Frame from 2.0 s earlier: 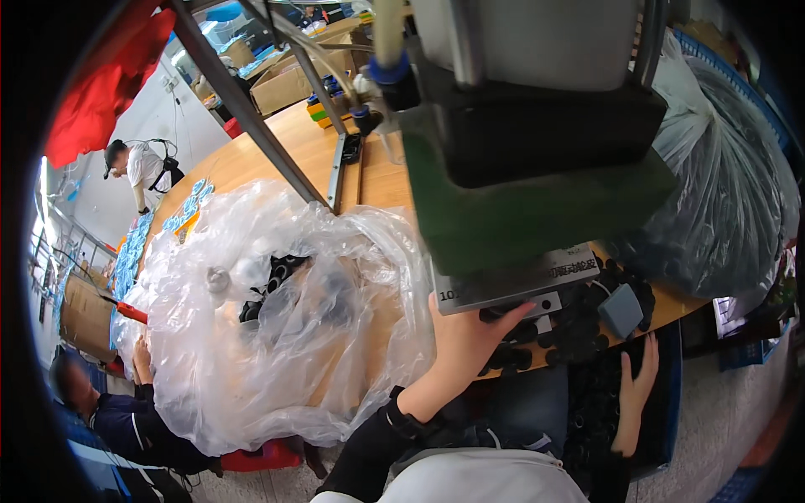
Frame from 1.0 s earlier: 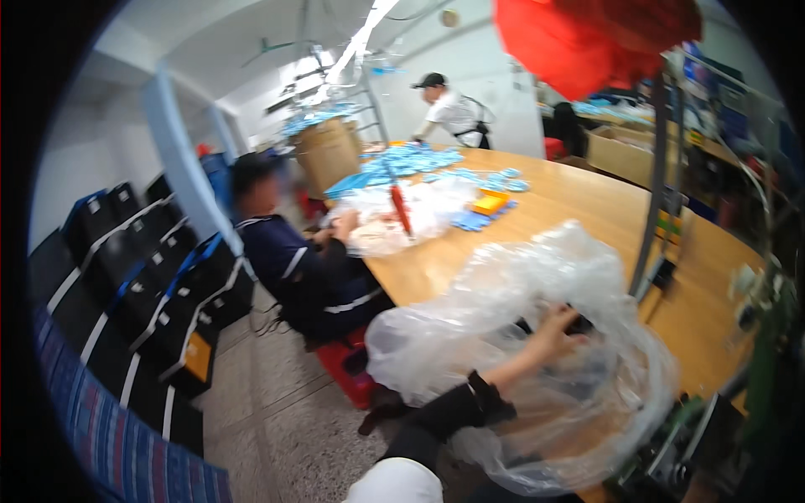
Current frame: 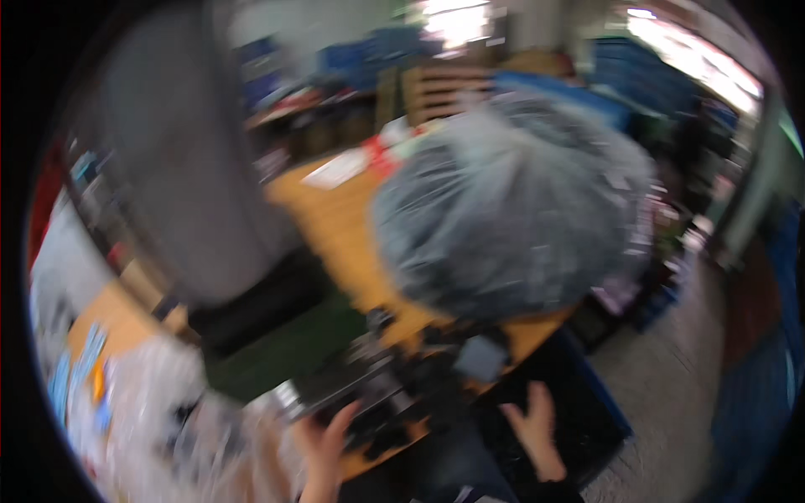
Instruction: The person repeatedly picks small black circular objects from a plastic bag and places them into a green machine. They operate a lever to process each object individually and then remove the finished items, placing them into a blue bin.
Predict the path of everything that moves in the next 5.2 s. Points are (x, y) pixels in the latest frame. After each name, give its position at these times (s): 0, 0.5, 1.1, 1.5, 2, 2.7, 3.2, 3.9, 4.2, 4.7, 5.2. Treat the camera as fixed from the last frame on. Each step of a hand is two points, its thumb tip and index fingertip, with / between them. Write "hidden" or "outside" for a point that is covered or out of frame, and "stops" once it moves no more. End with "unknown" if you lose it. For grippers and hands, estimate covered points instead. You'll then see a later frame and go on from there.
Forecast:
black rubber ring: (326, 416) hidden hidden hidden (494, 365) hidden hidden hidden hidden hidden hidden
black rubber ring: hidden hidden hidden (192, 407) (293, 427) (336, 413) hidden hidden hidden hidden hidden
black rubber ring: hidden hidden hidden hidden hidden hidden hidden (198, 390) (203, 392) (190, 448) (241, 442)
left hand: (354, 406)/(338, 392) (310, 449)/(271, 423) (189, 418)/(187, 410) (202, 413)/(193, 408) (309, 437)/(283, 408) (361, 401)/(343, 391) (282, 428)/(259, 412) (203, 390)/(196, 390) (210, 393)/(201, 396) (207, 450)/(173, 435) (286, 434)/(257, 413)
right hand: (506, 408)/(534, 384) (431, 374)/(441, 365) (375, 385)/(379, 372) (347, 386)/(358, 364) (491, 368)/(501, 347) (512, 376)/(527, 354) (480, 360)/(487, 337) (350, 384)/(354, 365) (349, 388)/(356, 366) (329, 409)/(331, 393) (439, 401)/(436, 374)

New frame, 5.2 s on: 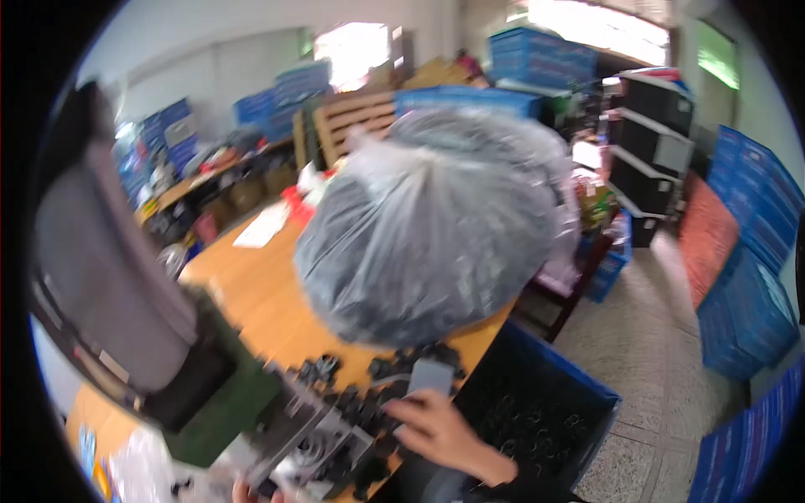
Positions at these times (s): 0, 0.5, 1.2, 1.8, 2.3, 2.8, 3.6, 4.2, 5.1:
black rubber ring: outside (302, 474) (321, 457) hidden hidden (424, 411) hidden hidden hidden
black rubber ring: hidden hidden hidden (191, 476) (186, 489) (304, 470) (313, 462) hidden hidden
left hand: (275, 492)/(243, 478) (317, 464)/(285, 462) (338, 449)/(303, 437) (199, 477)/(194, 478) (198, 496)/(182, 485) (318, 470)/(289, 448) (334, 449)/(309, 437) (179, 476)/(172, 469) (193, 475)/(183, 474)
right hand: (404, 433)/(393, 409) (520, 425)/(523, 411) (434, 394)/(427, 370) (410, 412)/(403, 386) (320, 452)/(314, 430) (409, 429)/(413, 389) (446, 392)/(450, 366) (409, 411)/(405, 388) (333, 452)/(331, 422)

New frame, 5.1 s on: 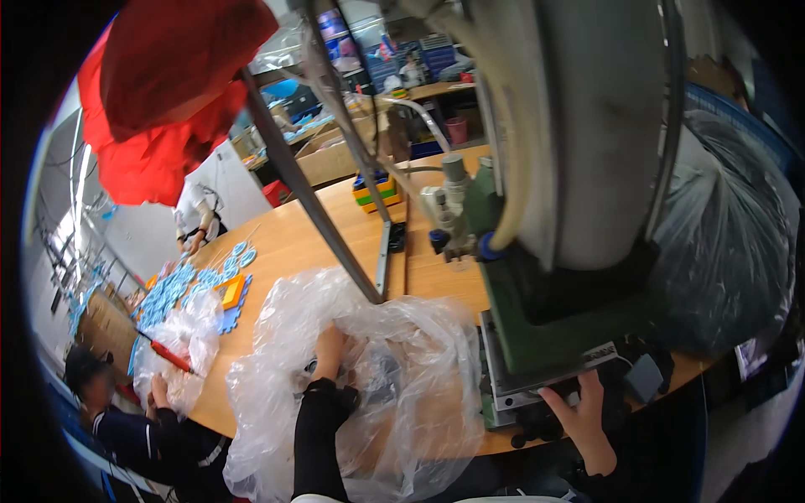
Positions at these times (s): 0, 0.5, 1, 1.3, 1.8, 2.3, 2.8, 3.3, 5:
black rubber ring: hidden (666, 429) (661, 446) hidden hidden hidden hidden hidden hidden
black rubber ring: hidden (401, 403) (496, 401) (517, 398) (528, 399) hidden hidden hidden (652, 446)
black rubber ring: hidden hidden hidden hidden hidden hidden (308, 364) (306, 357) (519, 398)
left hand: (350, 335)/(338, 330) (426, 409)/(407, 399) (528, 397)/(512, 372) (548, 392)/(535, 379) (553, 403)/(537, 366) (315, 359)/(312, 352) (314, 368)/(304, 367) (311, 351)/(307, 345) (549, 388)/(538, 373)
right hand: (544, 393)/(562, 365) (657, 423)/(671, 414) (653, 442)/(667, 436) (647, 446)/(668, 434) (633, 385)/(644, 361) (614, 384)/(627, 363) (551, 385)/(565, 353) (543, 383)/(558, 359) (644, 451)/(661, 440)

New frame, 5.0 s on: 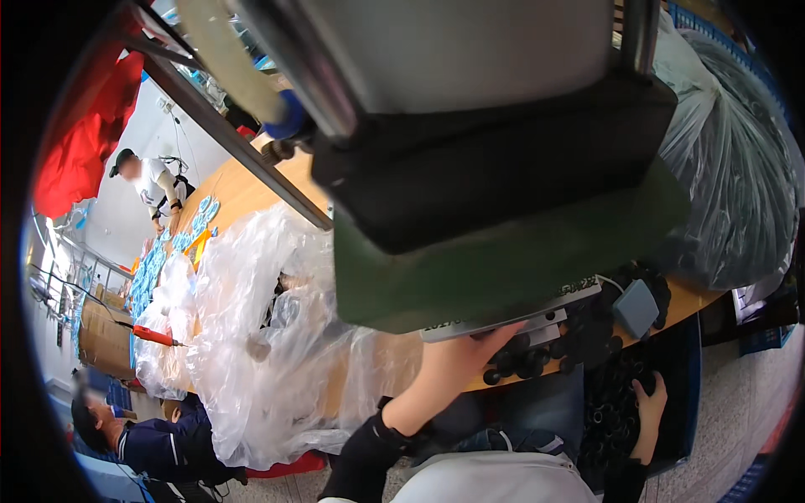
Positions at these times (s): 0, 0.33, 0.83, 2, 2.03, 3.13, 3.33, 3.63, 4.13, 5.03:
black rubber ring: hidden hidden hidden (344, 313) (355, 314) hidden hidden hidden hidden (621, 344)
black rubber ring: hidden hidden hidden hidden hidden hidden hidden (279, 288) (290, 284) (446, 332)
left hand: (518, 323)/(505, 303) (524, 324)/(506, 300) (310, 306)/(301, 295) (331, 314)/(342, 289) (351, 324)/(353, 292) (519, 343)/(496, 292) (400, 326)/(389, 304) (275, 297)/(267, 284) (286, 290)/(284, 273) (461, 357)/(443, 312)
right hand: (637, 387)/(655, 377) (645, 323)/(657, 300) (619, 303)/(630, 281) (512, 309)/(542, 276) (514, 311)/(543, 278) (618, 319)/(632, 292) (614, 319)/(628, 294) (608, 319)/(624, 293) (551, 338)/(561, 305) (600, 350)/(626, 318)

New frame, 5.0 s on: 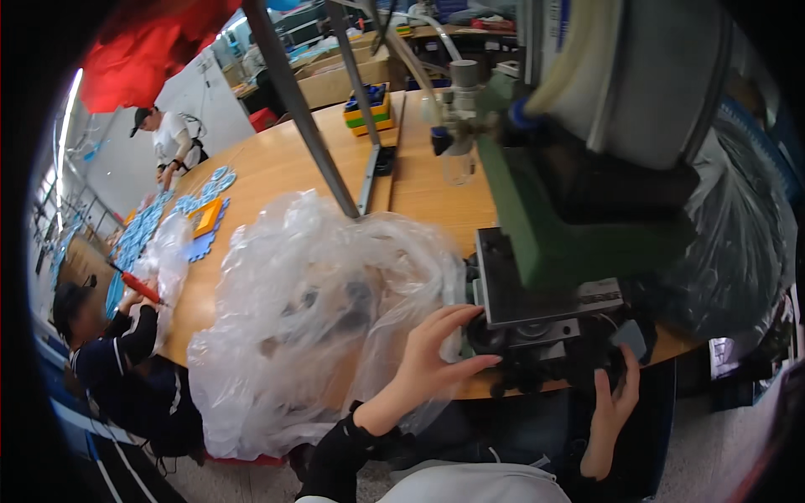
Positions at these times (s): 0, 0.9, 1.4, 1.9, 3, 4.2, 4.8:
black rubber ring: (479, 331) (525, 332) hidden hidden hidden (621, 431) (626, 410)
black rubber ring: hidden hidden hidden hidden (283, 301) (519, 339) (508, 333)
left hand: (488, 355)/(480, 312) (535, 351)/(517, 305) (279, 277)/(270, 274) (277, 277)/(266, 258) (275, 303)/(281, 292) (545, 333)/(536, 316) (537, 324)/(526, 306)
right hand: (598, 371)/(621, 347) (603, 351)/(618, 334) (597, 353)/(614, 332) (565, 353)/(585, 322) (514, 331)/(531, 308) (613, 429)/(632, 422) (617, 408)/(635, 398)

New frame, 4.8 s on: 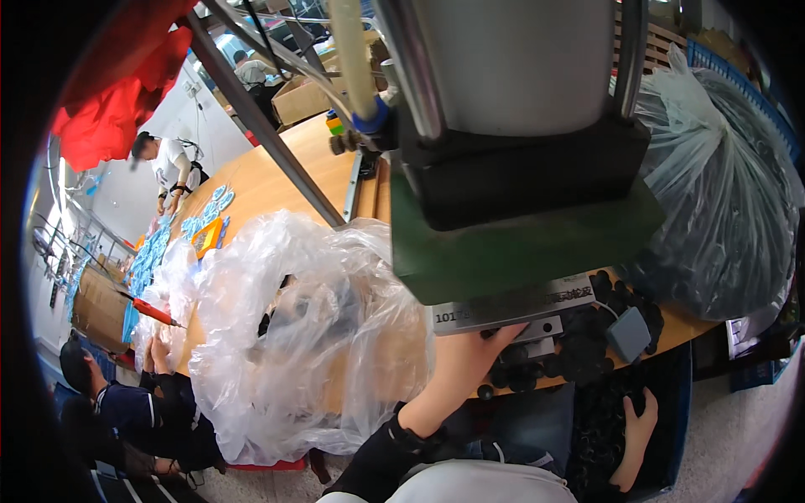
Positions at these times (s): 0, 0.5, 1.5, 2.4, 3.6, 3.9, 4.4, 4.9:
black rubber ring: (489, 332) hidden hidden (631, 366) hidden hidden hidden hidden
black rubber ring: hidden hidden (268, 307) hidden (479, 340) (498, 335) hidden hidden
left hand: (520, 321)/(509, 303) (498, 353)/(481, 304) (270, 309)/(263, 304) (459, 330)/(460, 309) (518, 335)/(503, 319) (522, 333)/(508, 311) (297, 309)/(294, 308) (296, 304)/(292, 296)
right hand: (628, 402)/(647, 390) (601, 330)/(615, 308) (568, 345)/(586, 311) (615, 368)/(639, 343) (626, 413)/(643, 415) (629, 354)/(646, 336) (620, 330)/(639, 309) (569, 341)/(589, 310)

